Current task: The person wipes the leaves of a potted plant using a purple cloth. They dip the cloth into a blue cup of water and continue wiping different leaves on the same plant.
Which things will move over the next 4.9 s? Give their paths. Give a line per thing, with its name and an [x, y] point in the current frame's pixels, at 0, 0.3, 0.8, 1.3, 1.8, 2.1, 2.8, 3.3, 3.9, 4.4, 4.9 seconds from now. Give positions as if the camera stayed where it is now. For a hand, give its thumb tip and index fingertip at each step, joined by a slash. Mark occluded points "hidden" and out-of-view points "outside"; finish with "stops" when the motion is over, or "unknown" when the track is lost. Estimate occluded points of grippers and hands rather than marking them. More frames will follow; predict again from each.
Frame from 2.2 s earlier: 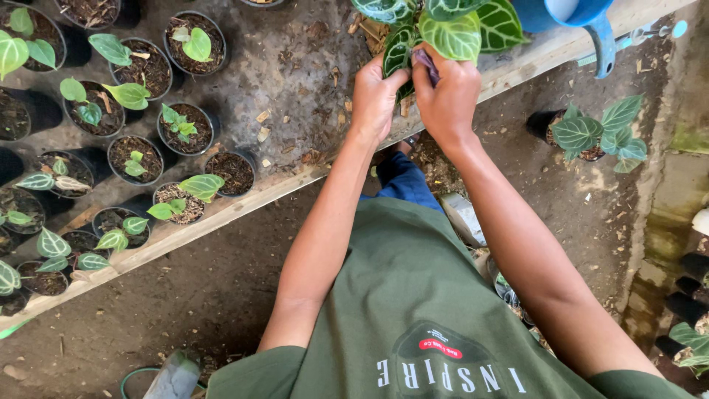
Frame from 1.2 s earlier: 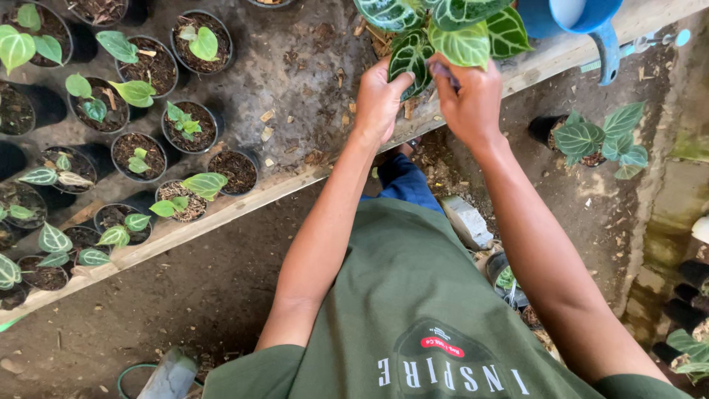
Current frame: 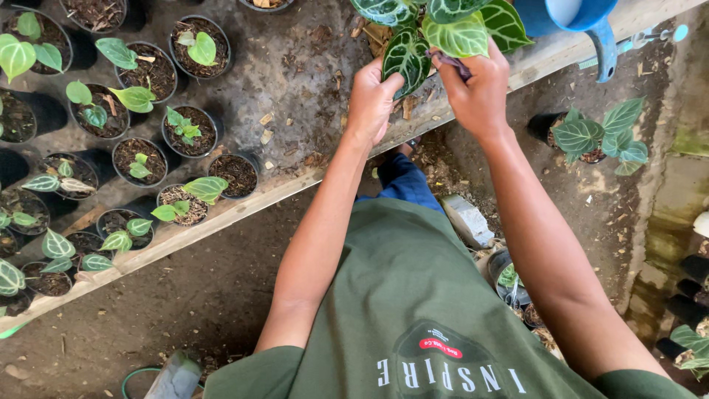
purple cloth: [452, 64] [444, 71] [438, 79] [420, 81] [420, 74] [426, 72] [432, 67] [413, 79] [440, 104] [519, 97] [560, 97]
left hand: [404, 75]/[414, 60] [404, 76]/[413, 60] [403, 80]/[412, 62] [398, 82]/[408, 61] [401, 84]/[411, 64] [399, 88]/[411, 66] [393, 88]/[395, 57] [398, 85]/[400, 51] [390, 87]/[388, 51] [390, 83]/[386, 68] [494, 100]/[499, 84]
right hand: [442, 58]/[439, 45] [436, 68]/[431, 54] [438, 75]/[433, 63] [413, 78]/[412, 68] [415, 73]/[415, 62] [418, 68]/[415, 61] [420, 62]/[420, 51] [405, 76]/[403, 65] [427, 102]/[424, 91] [517, 95]/[518, 75] [552, 97]/[555, 79]

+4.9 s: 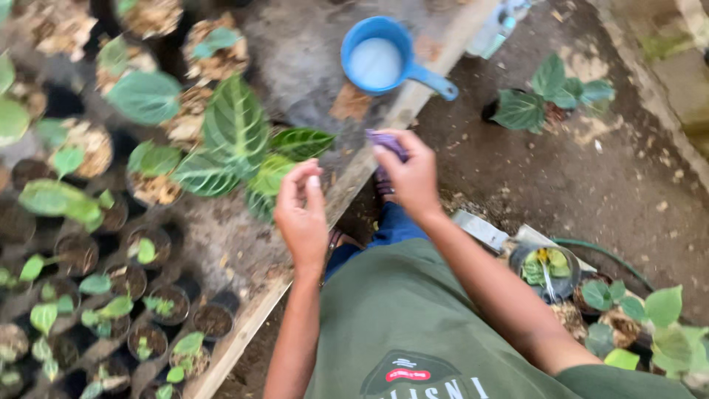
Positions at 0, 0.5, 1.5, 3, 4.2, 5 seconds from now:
purple cloth: [385, 145] [376, 166] [409, 37] [309, 161] [287, 157] [295, 181]
left hand: [312, 176]/[311, 163] [330, 151]/[320, 129] [419, 135]/[411, 117] [271, 152]/[273, 136] stops
right hand: [376, 148]/[376, 132] [372, 167]/[367, 151] [417, 37]/[415, 36] [300, 164]/[297, 150] [284, 157]/[272, 146] [295, 177]/[281, 171]

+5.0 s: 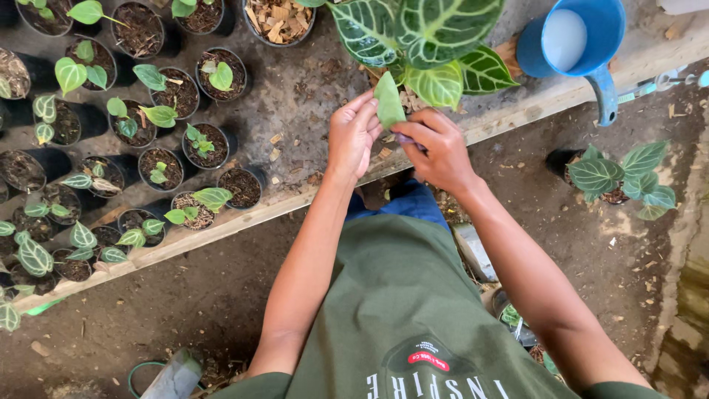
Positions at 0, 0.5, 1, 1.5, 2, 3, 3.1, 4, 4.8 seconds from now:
purple cloth: [405, 140] [406, 132] [422, 125] [414, 121] [410, 102] [416, 91] [418, 87] [414, 94] [410, 101]
left hand: [373, 99]/[381, 86] [372, 98]/[381, 85] [371, 98]/[379, 83] [384, 90]/[383, 79] [379, 93]/[381, 81] [385, 89]/[386, 79] [383, 90]/[383, 78] [380, 90]/[382, 79] [387, 112]/[382, 74]
right hand: [406, 135]/[398, 123] [405, 124]/[399, 110] [413, 117]/[410, 104] [408, 117]/[402, 102] [402, 100]/[400, 88] [406, 85]/[406, 75] [413, 82]/[415, 72] [407, 89]/[408, 81] [404, 103]/[399, 87]

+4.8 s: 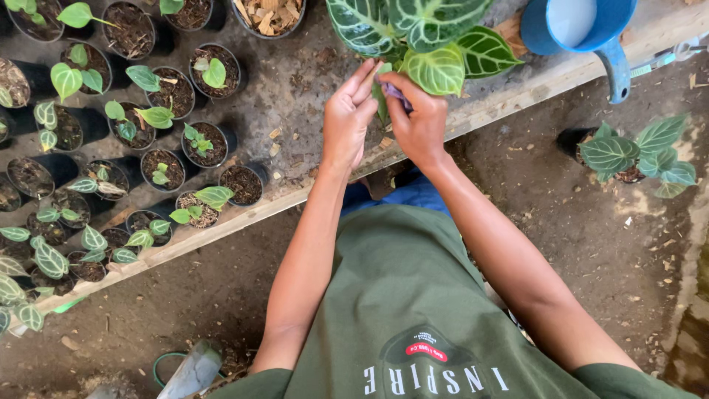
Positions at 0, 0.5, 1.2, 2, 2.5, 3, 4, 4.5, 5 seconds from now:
purple cloth: [397, 94] [413, 107] [401, 98] [412, 82] [408, 100] [394, 122] [425, 115] [412, 110] [401, 118]
left hand: [376, 105]/[371, 65] [376, 101]/[375, 62] [367, 95]/[359, 67] [373, 96]/[366, 68] [371, 94]/[370, 70] [370, 93]/[371, 72] [369, 92]/[370, 69] [373, 90]/[375, 66] [369, 94]/[371, 74]
right hand: [391, 96]/[385, 80] [402, 102]/[395, 88] [392, 93]/[391, 83] [403, 76]/[400, 63] [402, 103]/[395, 86] [395, 121]/[388, 105] [415, 112]/[415, 105] [403, 103]/[400, 85] [397, 107]/[391, 95]

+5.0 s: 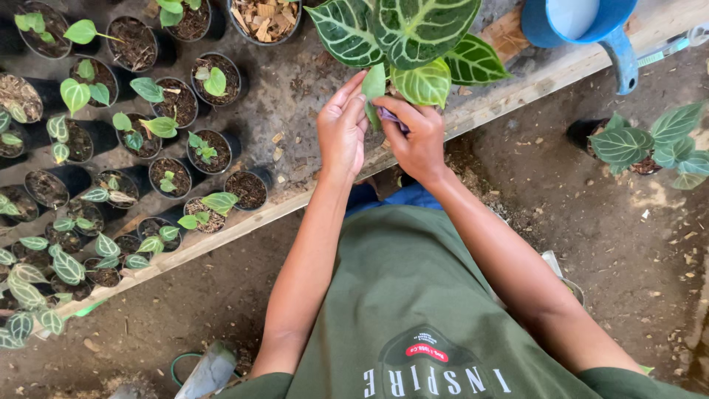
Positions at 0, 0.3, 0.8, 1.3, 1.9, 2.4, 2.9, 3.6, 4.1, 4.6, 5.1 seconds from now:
purple cloth: [392, 119] [402, 108] [405, 106] [406, 103] [405, 114] [405, 102] [404, 103] [392, 121] [412, 107] [394, 127] [392, 130]
left hand: [362, 96]/[364, 76] [364, 96]/[359, 73] [373, 80]/[372, 72] [362, 73]/[372, 65] [361, 76]/[373, 71] [372, 93]/[376, 85] [363, 93]/[375, 85] [367, 96]/[379, 87] [371, 98]/[384, 92] [363, 97]/[378, 89] [363, 95]/[378, 90]
right hand: [388, 108]/[381, 96] [393, 106]/[392, 90] [397, 107]/[395, 97] [399, 99]/[396, 83] [402, 109]/[398, 94] [401, 100]/[398, 82] [396, 104]/[394, 85] [392, 114]/[390, 96] [407, 103]/[405, 84] [393, 120]/[388, 103] [388, 122]/[384, 108]

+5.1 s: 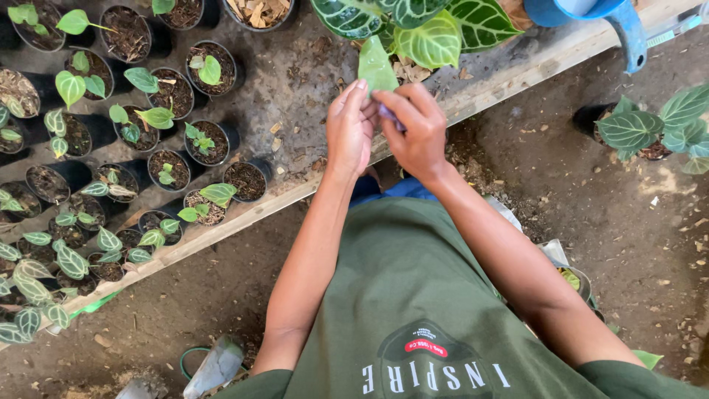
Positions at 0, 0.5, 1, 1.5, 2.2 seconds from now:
purple cloth: [389, 115] [391, 122] [407, 139] [437, 116] [434, 119]
left hand: [360, 81]/[375, 75] [362, 82]/[377, 78] [363, 86]/[376, 68] [363, 89]/[365, 66] [390, 113]/[382, 83]
right hand: [385, 108]/[380, 93] [388, 117]/[382, 99] [398, 127]/[392, 113] [425, 110]/[422, 98] [428, 109]/[427, 106]

